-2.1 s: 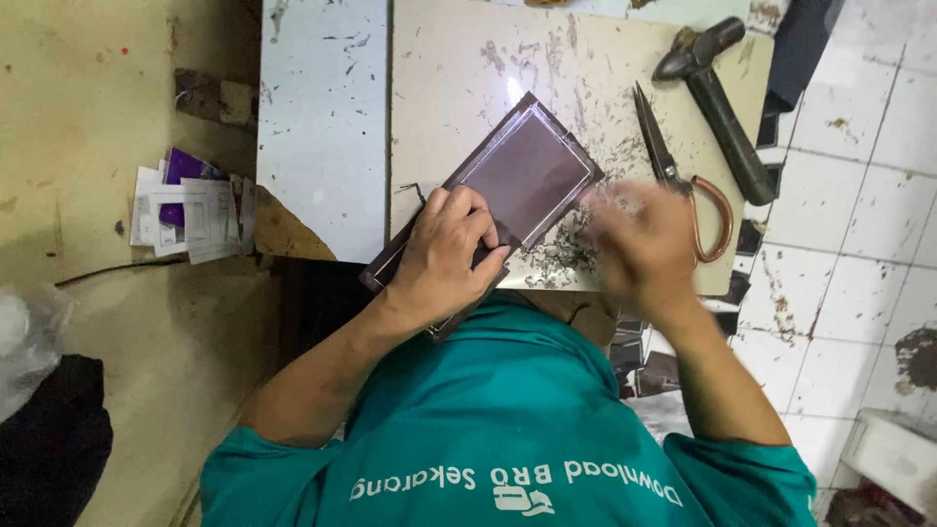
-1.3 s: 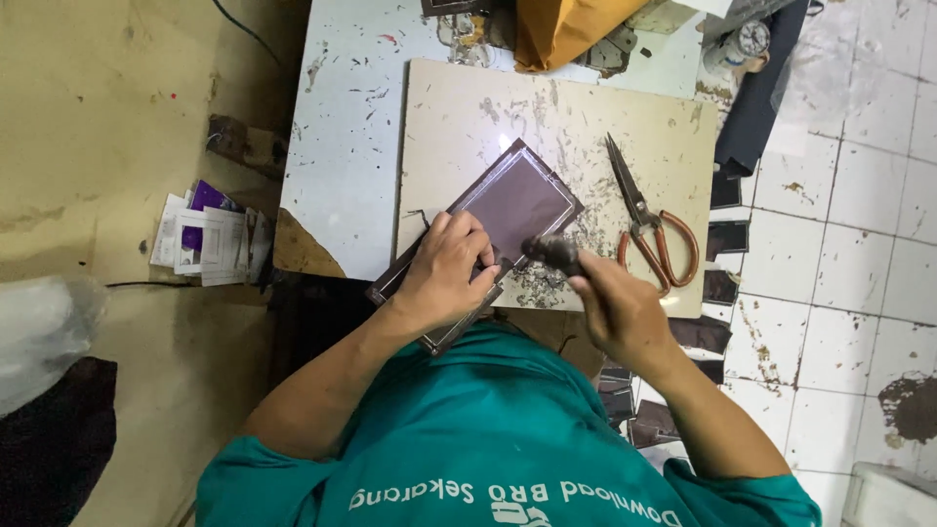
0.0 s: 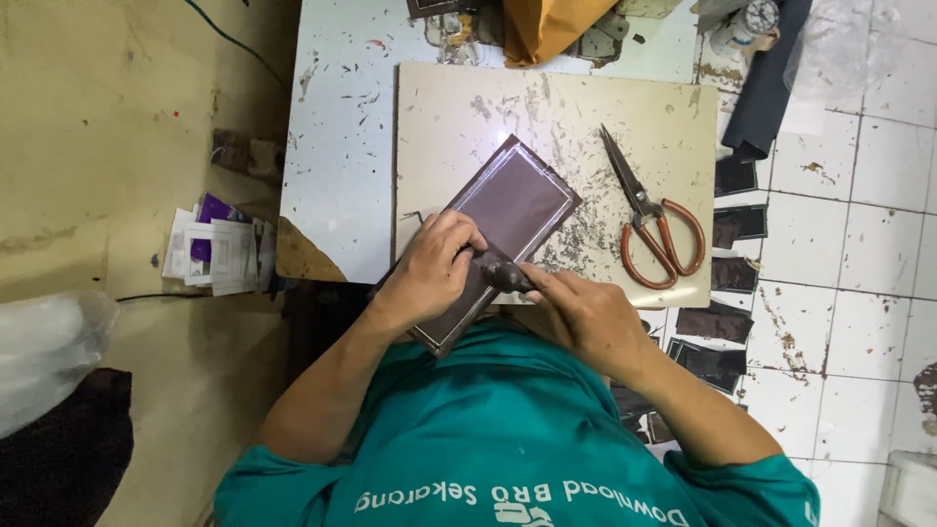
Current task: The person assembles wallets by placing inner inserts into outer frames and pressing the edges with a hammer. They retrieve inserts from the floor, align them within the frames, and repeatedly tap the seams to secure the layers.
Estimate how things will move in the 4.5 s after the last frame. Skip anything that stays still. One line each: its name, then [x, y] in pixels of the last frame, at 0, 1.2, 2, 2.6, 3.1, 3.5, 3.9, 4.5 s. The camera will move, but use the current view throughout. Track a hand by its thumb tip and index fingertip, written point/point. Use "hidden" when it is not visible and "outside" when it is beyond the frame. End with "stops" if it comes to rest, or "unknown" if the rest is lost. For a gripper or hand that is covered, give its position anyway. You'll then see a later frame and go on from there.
hammer: [520, 281] [677, 140] [680, 157] stops
brown wallet outer panel with white outline: [480, 243] [485, 243] [487, 242] [486, 244] outside outside stops
left hand: [469, 254]/[481, 254] [464, 223]/[454, 195] [462, 209]/[453, 194] [496, 209]/[469, 169] outside [509, 226]/[512, 162] [456, 241]/[455, 189] [454, 223]/[454, 177]
right hand: [534, 295]/[522, 264] [668, 145]/[684, 130] [545, 233]/[544, 203] [541, 209]/[542, 180] [527, 217]/[542, 172] [531, 213]/[546, 170] [537, 200]/[551, 165] [549, 257]/[563, 221]

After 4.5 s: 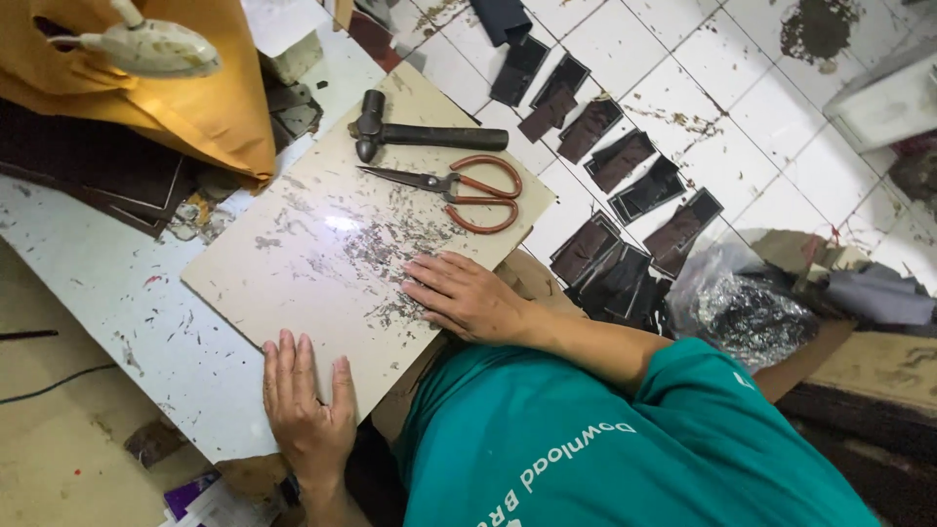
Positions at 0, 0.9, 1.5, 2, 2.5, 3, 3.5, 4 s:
stack of black wallet panels: [589, 249] [589, 249] [589, 249] [608, 292] [602, 293] [606, 282] [647, 313] [670, 327]
brown wallet insert with card slots: hidden [628, 246] [628, 246] [606, 287] [597, 286] [604, 273] [646, 306] [667, 323]
left hand: [340, 366]/[305, 340] [500, 252]/[502, 218] [672, 248]/[659, 234] [681, 298]/[669, 295] [702, 290]/[689, 297] [699, 295]/[689, 297] [699, 295]/[694, 289] [711, 313]/[704, 305]
right hand: [425, 316]/[406, 282] [612, 253]/[616, 232] [623, 305]/[620, 309] [605, 316]/[613, 325] [597, 301]/[616, 314] [613, 293]/[626, 302] [650, 323]/[659, 321] [670, 332]/[695, 338]

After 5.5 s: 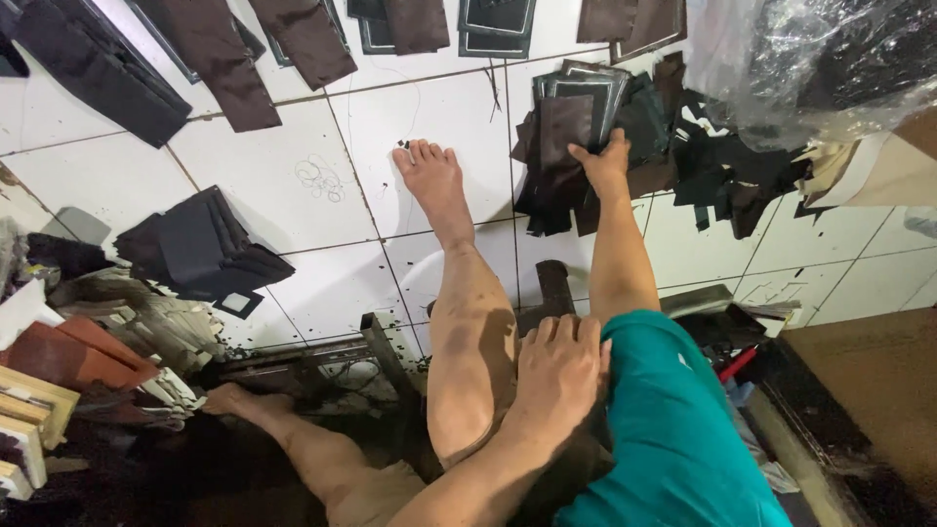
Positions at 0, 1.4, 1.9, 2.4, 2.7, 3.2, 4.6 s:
stack of black wallet panels: [577, 139] [438, 350] outside outside outside outside outside
brown wallet insert with card slots: [564, 149] [418, 503] outside outside outside outside outside
left hand: [601, 341]/[588, 330] outside outside outside outside outside outside
right hand: [573, 149]/[603, 136] [482, 289]/[483, 243] outside outside outside outside outside

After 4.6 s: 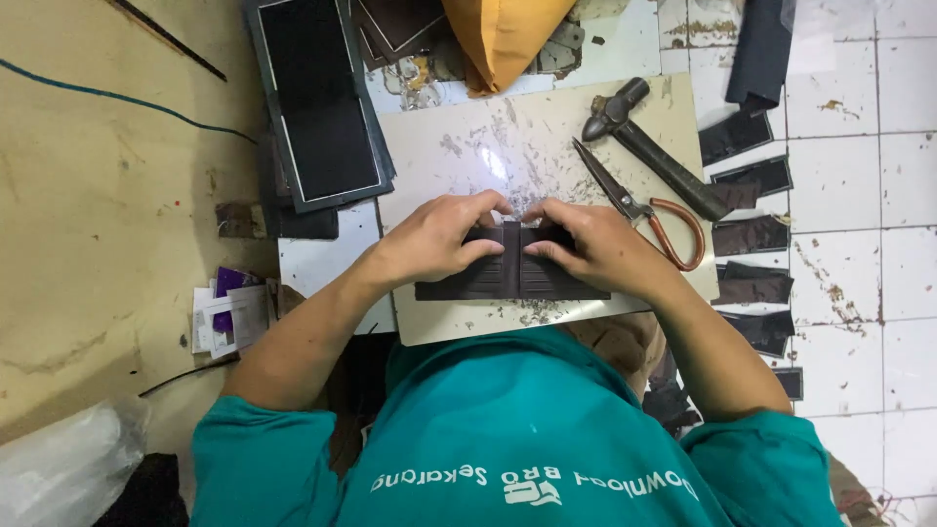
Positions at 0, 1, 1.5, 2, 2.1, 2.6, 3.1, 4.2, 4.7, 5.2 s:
hammer: [654, 151] [654, 151] [654, 151] [654, 151] [654, 151] [654, 151] [654, 151] [654, 151] [637, 131] [480, 219]
brown wallet insert with card slots: [511, 263] [502, 266] [508, 268] [507, 269] [507, 269] [504, 270] [505, 271] [496, 254] [474, 241] [477, 249]
left hand: [495, 249]/[506, 215] [489, 248]/[498, 224] [493, 250]/[499, 234] [491, 251]/[496, 239] [491, 251]/[500, 233] [490, 251]/[495, 241] [491, 255]/[495, 243] [473, 240]/[480, 227] [446, 246]/[447, 224] [453, 248]/[446, 233]
right hand: [534, 250]/[530, 220] [519, 252]/[510, 225] [525, 253]/[516, 237] [520, 250]/[517, 240] [520, 249]/[517, 237] [519, 252]/[515, 243] [518, 253]/[515, 247] [555, 193]/[557, 158] [626, 145]/[632, 122] [491, 225]/[473, 197]

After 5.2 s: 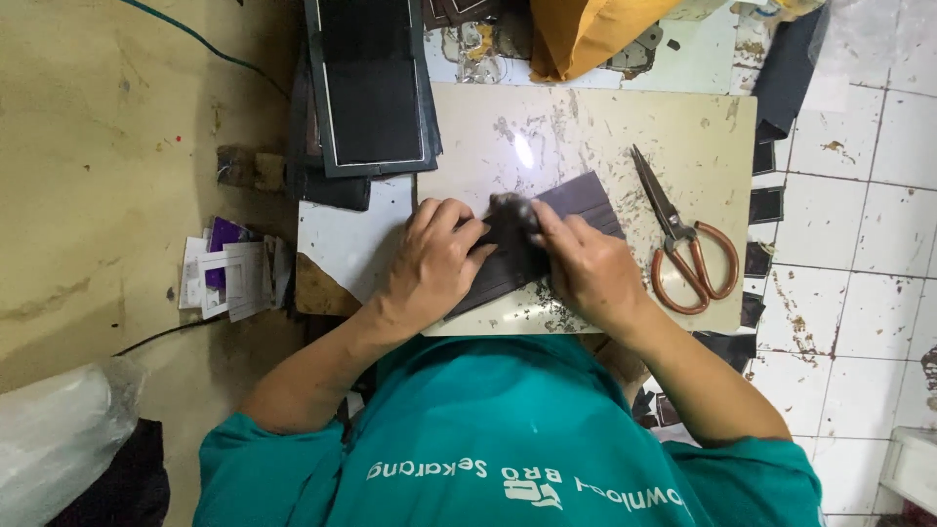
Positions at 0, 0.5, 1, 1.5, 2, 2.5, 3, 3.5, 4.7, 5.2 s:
hammer: [527, 220] [529, 213] [519, 213] [668, 156] [717, 141] [715, 178] stops
brown wallet outer panel with white outline: [461, 9] [461, 9] [461, 9] [461, 9] [461, 9] [461, 9] [461, 9] [461, 9] outside outside
brown wallet insert with card slots: [518, 252] [516, 252] [518, 252] [535, 241] [529, 246] [546, 246] [558, 244] [658, 256] [579, 247] [574, 251]
left hand: [492, 246]/[487, 229] [489, 250]/[482, 233] [474, 247]/[463, 229] [527, 245]/[514, 202] [545, 231]/[534, 195] [534, 227]/[532, 213] [511, 261]/[506, 234] [604, 272]/[588, 266] outside outside
right hand: [547, 234]/[533, 199] [543, 231]/[534, 198] [535, 236]/[528, 202] [665, 175]/[675, 146] [705, 150]/[725, 133] [696, 189]/[683, 171] [666, 234]/[663, 228] [666, 252]/[913, 247] [591, 235]/[590, 202] [587, 242]/[578, 213]

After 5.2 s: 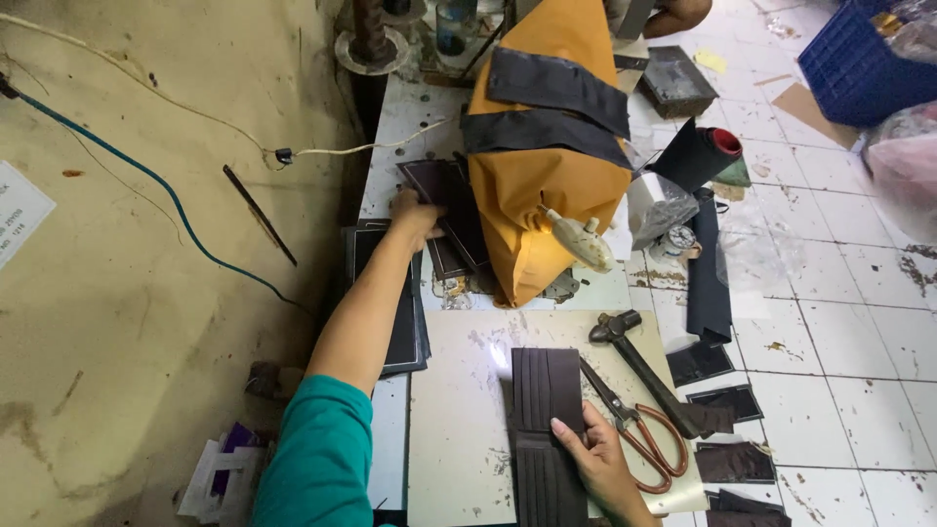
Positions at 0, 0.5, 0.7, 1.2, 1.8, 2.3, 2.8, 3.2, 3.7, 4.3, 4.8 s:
brown wallet outer panel with white outline: [447, 209] [410, 237] [397, 286] [494, 497] [514, 464] [495, 495] [507, 519] [510, 510] [515, 503] [513, 508] outside
brown wallet insert with card slots: [548, 436] [565, 449] [587, 456] [685, 501] [695, 499] outside outside outside outside outside outside
left hand: [441, 211]/[438, 199] [387, 241]/[386, 214] [369, 287]/[358, 262] [451, 481]/[427, 421] outside outside/[494, 496] [496, 482]/[485, 488] [498, 475]/[485, 489] [499, 470]/[487, 485] [497, 474]/[483, 490] [487, 486]/[480, 497]
right hand: [555, 427]/[546, 404] [573, 438]/[568, 403] [604, 438]/[593, 409] [714, 503]/[730, 466] [700, 478]/[692, 434] [556, 525]/[560, 484] [545, 512]/[553, 463] [545, 493]/[538, 460] [545, 487]/[536, 453] [542, 492]/[531, 453] [548, 518]/[539, 464]

